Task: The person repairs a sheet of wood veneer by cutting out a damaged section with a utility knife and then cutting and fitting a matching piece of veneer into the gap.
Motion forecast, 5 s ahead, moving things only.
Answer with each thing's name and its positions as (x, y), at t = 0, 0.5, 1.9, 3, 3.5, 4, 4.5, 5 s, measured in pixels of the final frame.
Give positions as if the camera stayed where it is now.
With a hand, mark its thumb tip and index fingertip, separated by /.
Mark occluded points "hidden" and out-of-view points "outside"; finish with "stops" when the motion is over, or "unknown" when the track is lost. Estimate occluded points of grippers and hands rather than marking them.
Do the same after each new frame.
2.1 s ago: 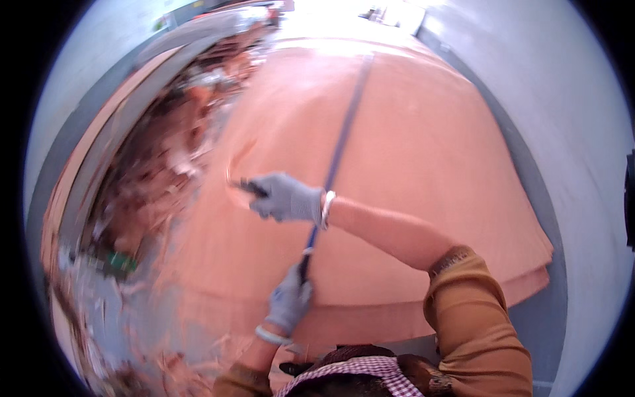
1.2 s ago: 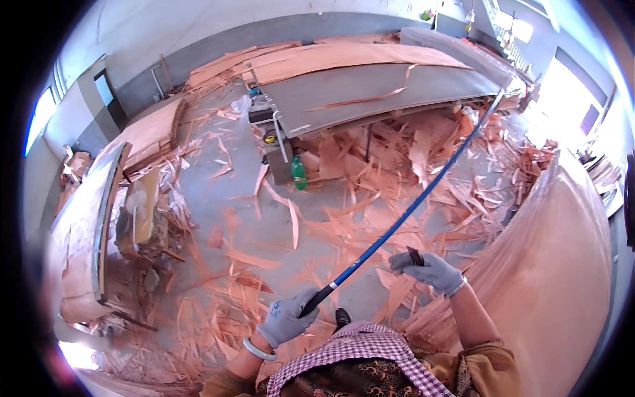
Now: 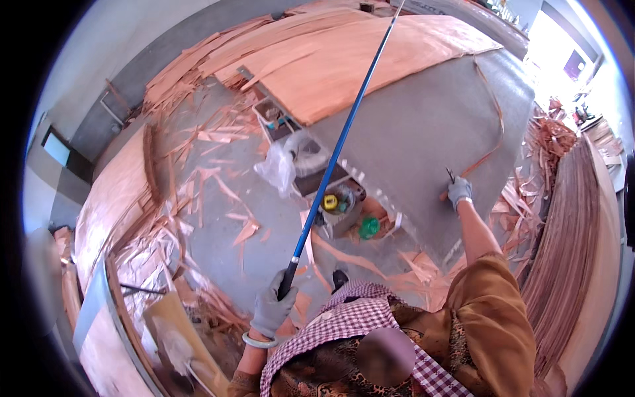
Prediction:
long blue pole with black handle: (344, 134) (288, 67) (278, 42) (278, 42) (278, 42) (278, 42) (278, 42) (302, 25)
black utility knife: (450, 177) (381, 134) (339, 133) (295, 99) (290, 107) (290, 105) (287, 118) (249, 114)
long narrow veneer strip: (501, 134) (501, 134) (396, 121) hidden hidden hidden hidden hidden
large veneer sheet: (357, 58) (357, 58) (354, 95) (351, 86) (341, 92) (336, 96) (342, 101) (359, 84)
left hand: (290, 296)/(284, 280) (219, 204)/(222, 193) (296, 101)/(297, 101) (290, 90)/(290, 95) (285, 88)/(285, 92) (284, 99)/(291, 100) (285, 90)/(287, 93) (264, 60)/(266, 60)
right hand: (444, 188)/(446, 185) (374, 143)/(374, 141) (325, 134)/(337, 132) (285, 92)/(300, 98) (279, 101)/(299, 105) (280, 100)/(295, 104) (281, 111)/(292, 114) (241, 114)/(246, 112)

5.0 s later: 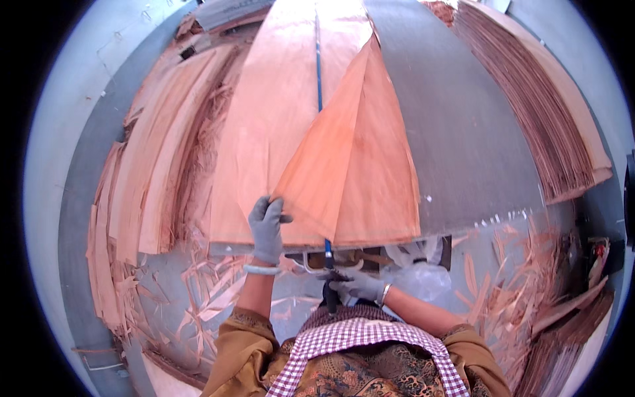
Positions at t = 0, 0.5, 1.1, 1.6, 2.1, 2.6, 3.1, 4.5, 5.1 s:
long blue pole with black handle: (320, 104) (309, 256) (292, 263) (492, 256) (504, 236) (512, 294) (527, 231) (498, 121) (447, 111)
black utility knife: (337, 277) (332, 263) (314, 223) (478, 154) (497, 199) (512, 262) (528, 192) (522, 230) (475, 219)
large veneer sheet: (322, 124) (313, 114) (298, 113) (319, 102) (327, 114) (349, 115) (348, 102) (353, 113) (349, 105)
left hand: (278, 202)/(279, 200) (251, 231)/(248, 233) (228, 246)/(218, 245) (205, 266)/(223, 264) (232, 266)/(232, 255) (275, 296)/(274, 287) (310, 220)/(309, 217) (210, 236)/(210, 238) (217, 238)/(216, 240)
right hand: (332, 288)/(324, 278) (320, 278)/(316, 261) (305, 229)/(302, 237) (464, 159)/(459, 188) (488, 204)/(490, 206) (503, 260)/(505, 258) (519, 197)/(521, 198) (509, 232)/(511, 230) (464, 225)/(473, 210)

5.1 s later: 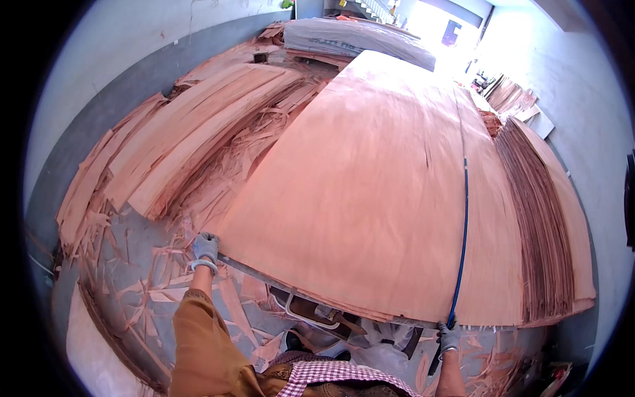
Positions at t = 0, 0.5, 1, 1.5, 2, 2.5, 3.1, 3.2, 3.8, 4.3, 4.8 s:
long blue pole with black handle: (465, 223) (466, 218) (465, 255) (461, 236) (467, 231) (457, 238) (454, 204) stops
black utility knife: (451, 323) (457, 323) (454, 322) (445, 323) (448, 326) (434, 376) (509, 357) (520, 340) (532, 323) (537, 289) (532, 286)
large veneer sheet: (382, 184) (367, 215) (366, 217) (402, 215) (408, 203) (440, 217) stops
left hand: (217, 238)/(216, 239) (217, 241)/(215, 240) (216, 237)/(216, 238) (200, 230)/(200, 229) (213, 244)/(208, 233) (423, 332)/(423, 323) (449, 309)/(446, 302) (469, 308)/(467, 300) (499, 304)/(500, 286) (501, 304)/(500, 289) (473, 335)/(465, 334)
right hand: (440, 324)/(453, 314) (444, 324)/(455, 316) (441, 324)/(454, 314) (436, 324)/(448, 316) (436, 324)/(448, 315) (427, 378)/(427, 370) (504, 359)/(503, 354) (515, 343)/(514, 338) (530, 327)/(526, 327) (536, 291)/(531, 296) (532, 292)/(529, 296)

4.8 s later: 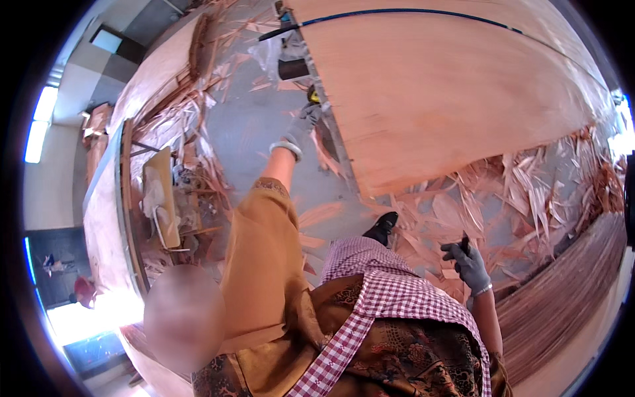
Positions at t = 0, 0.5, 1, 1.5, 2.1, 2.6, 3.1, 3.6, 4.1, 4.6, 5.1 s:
black utility knife: (464, 245) (518, 259) (556, 180) (539, 108) (534, 111) (573, 113) (600, 152) (548, 230) (564, 247) (526, 229) (529, 214)
white perforated tape strip: hidden (476, 186) (540, 166) (538, 131) (529, 116) (563, 118) (586, 157) (547, 219) (549, 254) hidden hidden
left hand: (316, 112)/(318, 110) (465, 194)/(471, 188) (537, 149)/(539, 149) (513, 90)/(511, 83) (521, 119)/(523, 107) (523, 126)/(525, 110) (540, 138)/(540, 133) (545, 122)/(545, 120) (572, 118)/(572, 115) unknown
right hand: (454, 249)/(445, 251) (506, 257)/(504, 244) (549, 173)/(541, 167) (535, 117)/(533, 117) (533, 119)/(530, 117) (568, 117)/(563, 114) (595, 159)/(590, 147) (547, 237)/(544, 232) (562, 244)/(557, 245) (526, 227)/(525, 227) (528, 216)/(527, 215)

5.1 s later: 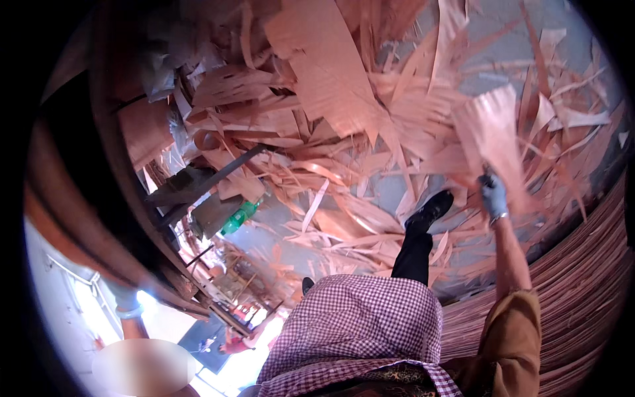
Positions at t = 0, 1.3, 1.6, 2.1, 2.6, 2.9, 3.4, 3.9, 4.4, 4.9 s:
black utility knife: (487, 178) (172, 359) (189, 328) (147, 266) (138, 282) (130, 259) (178, 281) (132, 249) (172, 271) (142, 259)
jagged fan-shaped veneer scrap: (491, 134) (163, 312) (179, 293) (188, 276) (176, 293) (183, 272) (186, 273) (184, 268) (189, 270) (181, 269)
right hand: (485, 185)/(482, 181) (181, 362)/(177, 354) (191, 333)/(190, 325) (151, 272)/(142, 260) (137, 286)/(136, 280) (133, 266)/(129, 257) (177, 284)/(176, 277) (124, 253)/(120, 247) (165, 269)/(163, 264) (138, 268)/(135, 259)

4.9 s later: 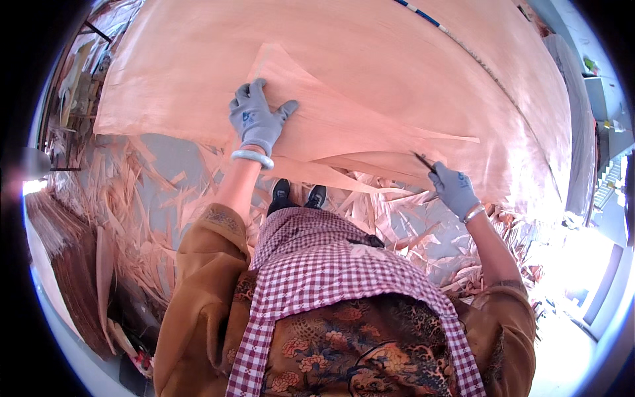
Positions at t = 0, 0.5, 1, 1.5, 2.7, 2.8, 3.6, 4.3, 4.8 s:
black utility knife: (426, 163) (425, 134) (381, 101) (356, 116) (431, 244) (432, 244) (430, 197) (445, 202) (400, 197)
white perforated tape strip: hidden hidden hidden hidden (402, 252) (407, 250) (411, 188) (373, 200) (377, 198)
jagged fan-shaped veneer scrap: (322, 121) (324, 120) (306, 127) (265, 185) hidden hidden hidden hidden hidden
leaf-shaped veneer patch: hidden hidden (349, 117) (326, 109) (342, 115) stops
left hand: (293, 103)/(263, 81) (295, 102)/(250, 68) (287, 107)/(249, 68) (222, 217)/(200, 188) (359, 257)/(363, 265) (358, 256)/(363, 264) (384, 213)/(386, 213) (376, 214)/(373, 218) (376, 174)/(372, 180)
right hand: (432, 170)/(434, 167) (425, 144)/(424, 131) (373, 131)/(366, 129) (367, 129)/(357, 123) (419, 261)/(414, 258) (420, 260)/(414, 257) (419, 211)/(408, 203) (429, 208)/(416, 198) (385, 214)/(381, 211)

